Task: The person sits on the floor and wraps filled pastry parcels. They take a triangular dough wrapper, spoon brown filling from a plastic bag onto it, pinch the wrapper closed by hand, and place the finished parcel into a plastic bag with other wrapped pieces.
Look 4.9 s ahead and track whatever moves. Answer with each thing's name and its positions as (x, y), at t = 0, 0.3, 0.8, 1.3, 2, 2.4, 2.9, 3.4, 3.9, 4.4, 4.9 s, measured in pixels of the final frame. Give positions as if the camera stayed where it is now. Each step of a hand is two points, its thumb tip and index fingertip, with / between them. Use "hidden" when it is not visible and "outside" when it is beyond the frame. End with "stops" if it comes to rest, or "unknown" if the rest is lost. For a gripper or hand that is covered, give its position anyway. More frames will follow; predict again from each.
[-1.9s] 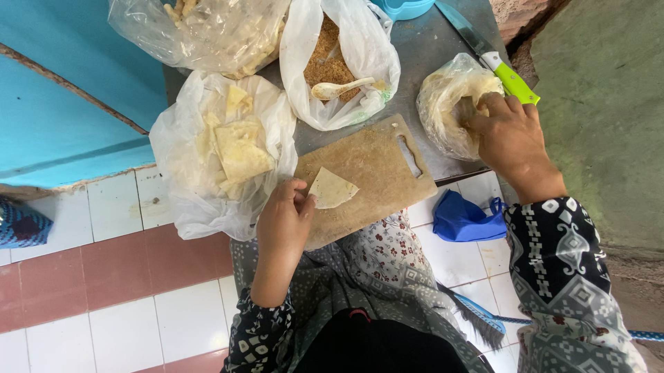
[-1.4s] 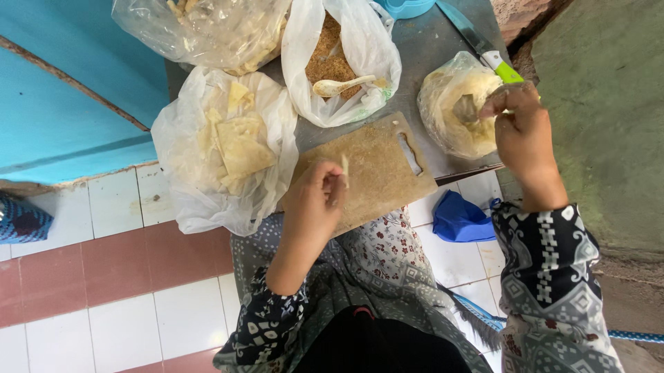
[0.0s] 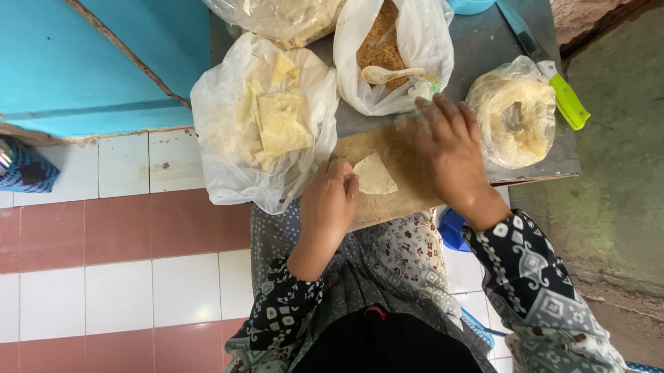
white plastic spoon: (388, 75) (388, 75) (388, 87) (400, 53) (414, 90) (387, 173) (378, 177) (403, 67) (391, 59) stops
left hand: (354, 177)/(347, 173) (354, 176)/(349, 171) (352, 173)/(347, 170) (354, 174)/(351, 165) (346, 171)/(342, 162) (350, 173)/(346, 170) (346, 176)/(342, 173) (356, 177)/(355, 161) (363, 182)/(361, 152) stops
right hand: (409, 148)/(403, 119) (404, 69)/(394, 38) (413, 72)/(400, 40) (421, 39)/(413, 38) (439, 83)/(440, 78) (411, 169)/(408, 162) (403, 202)/(392, 179) (429, 75)/(423, 58) (384, 184)/(390, 179) (390, 185)/(396, 179) (379, 177)/(382, 161)

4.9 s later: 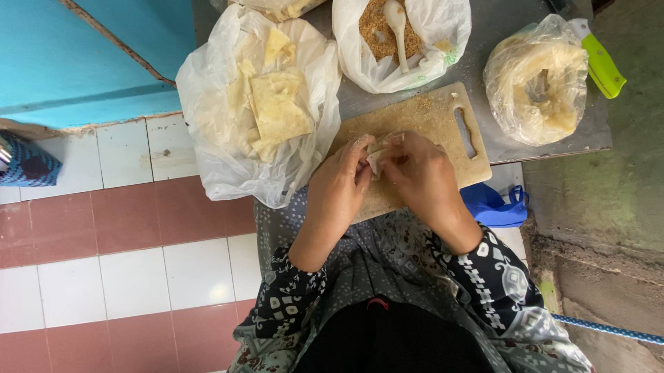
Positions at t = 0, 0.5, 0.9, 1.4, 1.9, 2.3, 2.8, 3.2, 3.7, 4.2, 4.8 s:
triangular dough wrapper: (378, 159) (376, 157) (377, 157) (382, 154) (380, 155) (382, 150) (388, 150) (385, 153) (385, 155) (385, 157) (382, 145)
left hand: (368, 169)/(369, 136) (351, 176)/(364, 162) (364, 182)/(365, 167) (367, 174)/(367, 164) (370, 158)/(363, 153) (368, 167)/(365, 157) (378, 161)/(379, 150) (374, 164)/(375, 149) (374, 161)/(375, 146) (376, 166)/(373, 151) (289, 120)/(278, 102)
right hand: (388, 163)/(391, 145) (397, 197)/(380, 169) (396, 192)/(381, 170) (391, 174)/(388, 165) (384, 162)/(390, 155) (383, 172)/(391, 163) (391, 156)/(394, 151) (383, 168)/(391, 133) (382, 165)/(392, 134) (384, 175)/(389, 149) (389, 162)/(396, 113)

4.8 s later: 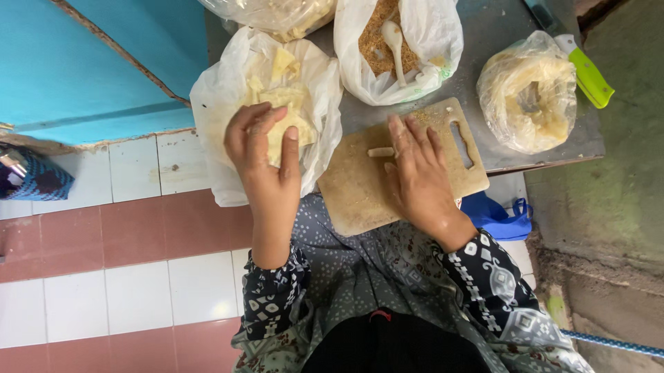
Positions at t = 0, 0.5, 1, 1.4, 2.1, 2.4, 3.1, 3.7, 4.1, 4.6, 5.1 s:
triangular dough wrapper: (382, 152) (360, 116) hidden hidden hidden hidden hidden hidden hidden hidden hidden
triangular dough wrapper: hidden hidden hidden hidden (287, 110) (299, 113) (290, 116) (272, 104) (331, 118) (383, 161) (382, 164)
pale yellow dough wrapper: hidden hidden hidden hidden hidden hidden (304, 127) (285, 98) (310, 120) (278, 149) (278, 149)
pale yellow dough wrapper: hidden hidden hidden hidden hidden hidden (339, 104) (300, 109) stops
left hand: (294, 128)/(284, 112) (181, 112)/(178, 106) (258, 137)/(257, 144) (271, 142)/(262, 141) (297, 133)/(287, 120) (301, 130)/(291, 118) (268, 125)/(273, 116) (275, 126)/(273, 117) (282, 135)/(281, 130) (317, 145)/(312, 131) (375, 157)/(369, 151)
right hand: (389, 169)/(394, 122) (375, 115)/(369, 74) unknown

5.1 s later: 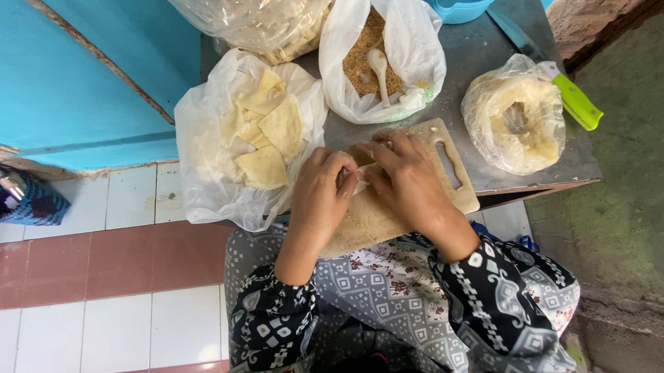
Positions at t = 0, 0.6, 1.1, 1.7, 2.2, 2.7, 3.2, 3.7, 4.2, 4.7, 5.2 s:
triangular dough wrapper: (362, 179) (387, 187) (380, 189) (378, 186) (378, 187) (376, 187) (376, 188) (377, 188) (377, 188) (375, 189) (370, 191)
left hand: (355, 173)/(349, 166) (364, 197)/(363, 189) (355, 190)/(353, 185) (353, 194)/(349, 184) (352, 195)/(349, 184) (352, 195)/(348, 184) (351, 195)/(348, 183) (351, 194)/(348, 181) (351, 193)/(347, 181) (350, 194)/(346, 182) (348, 197)/(341, 184)
right hand: (375, 174)/(368, 154) (399, 187)/(399, 182) (525, 134)/(515, 120) (560, 123)/(537, 120) (548, 126)/(522, 123) (556, 128)/(527, 123) (531, 136)/(516, 126) (536, 136)/(527, 128) (543, 132)/(535, 126) (551, 124)/(524, 115) (414, 189)/(389, 174)

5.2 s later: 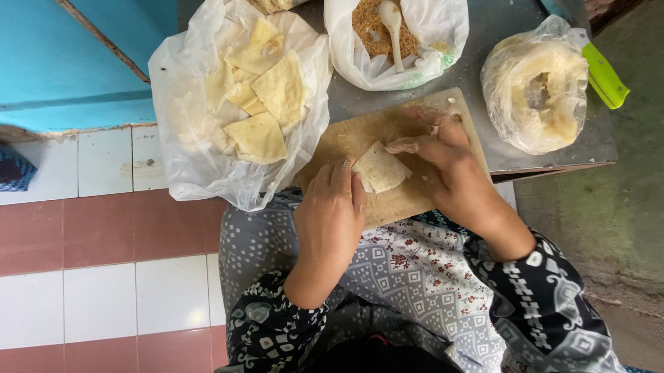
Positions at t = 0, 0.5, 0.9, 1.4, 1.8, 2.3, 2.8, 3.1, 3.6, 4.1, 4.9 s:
right hand: (428, 168)/(402, 151) (429, 159)/(401, 135) (495, 156)/(463, 142) (551, 107)/(532, 91) (477, 161)/(442, 148) (418, 173)/(388, 143) (394, 64)/(412, 30) (388, 65)/(413, 23) (385, 64)/(407, 13) outside (438, 8)/outside

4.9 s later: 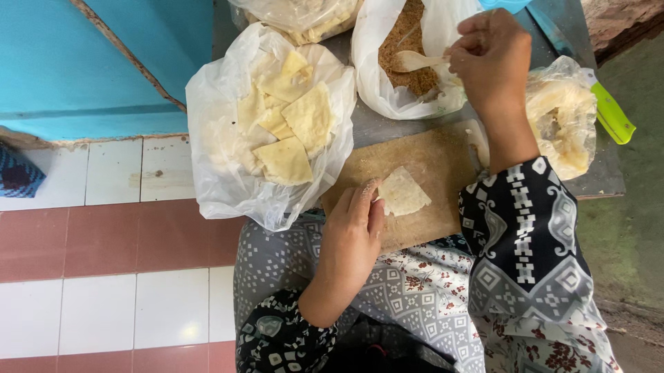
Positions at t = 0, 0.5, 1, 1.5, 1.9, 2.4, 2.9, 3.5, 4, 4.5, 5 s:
white plastic spoon: (419, 61) (440, 133) (421, 198) (409, 217) (402, 58) stops
left hand: (380, 202)/(376, 180) (377, 200)/(372, 180) (381, 201)/(376, 181) (382, 203)/(375, 180) (391, 207)/(392, 178) (393, 202)/(391, 190) (396, 202)/(399, 186) (392, 218)/(394, 197) (395, 199)/(391, 195) (393, 194)/(389, 186) (392, 189)/(385, 185)
right hand: (458, 47)/(465, 28) (493, 125)/(500, 105) (464, 216)/(464, 201) (436, 265)/(424, 246) (477, 115)/(477, 81) (424, 196)/(431, 168) (414, 202)/(412, 169) (414, 203)/(435, 172) (408, 204)/(424, 176) (412, 197)/(417, 169) (409, 189)/(419, 160)

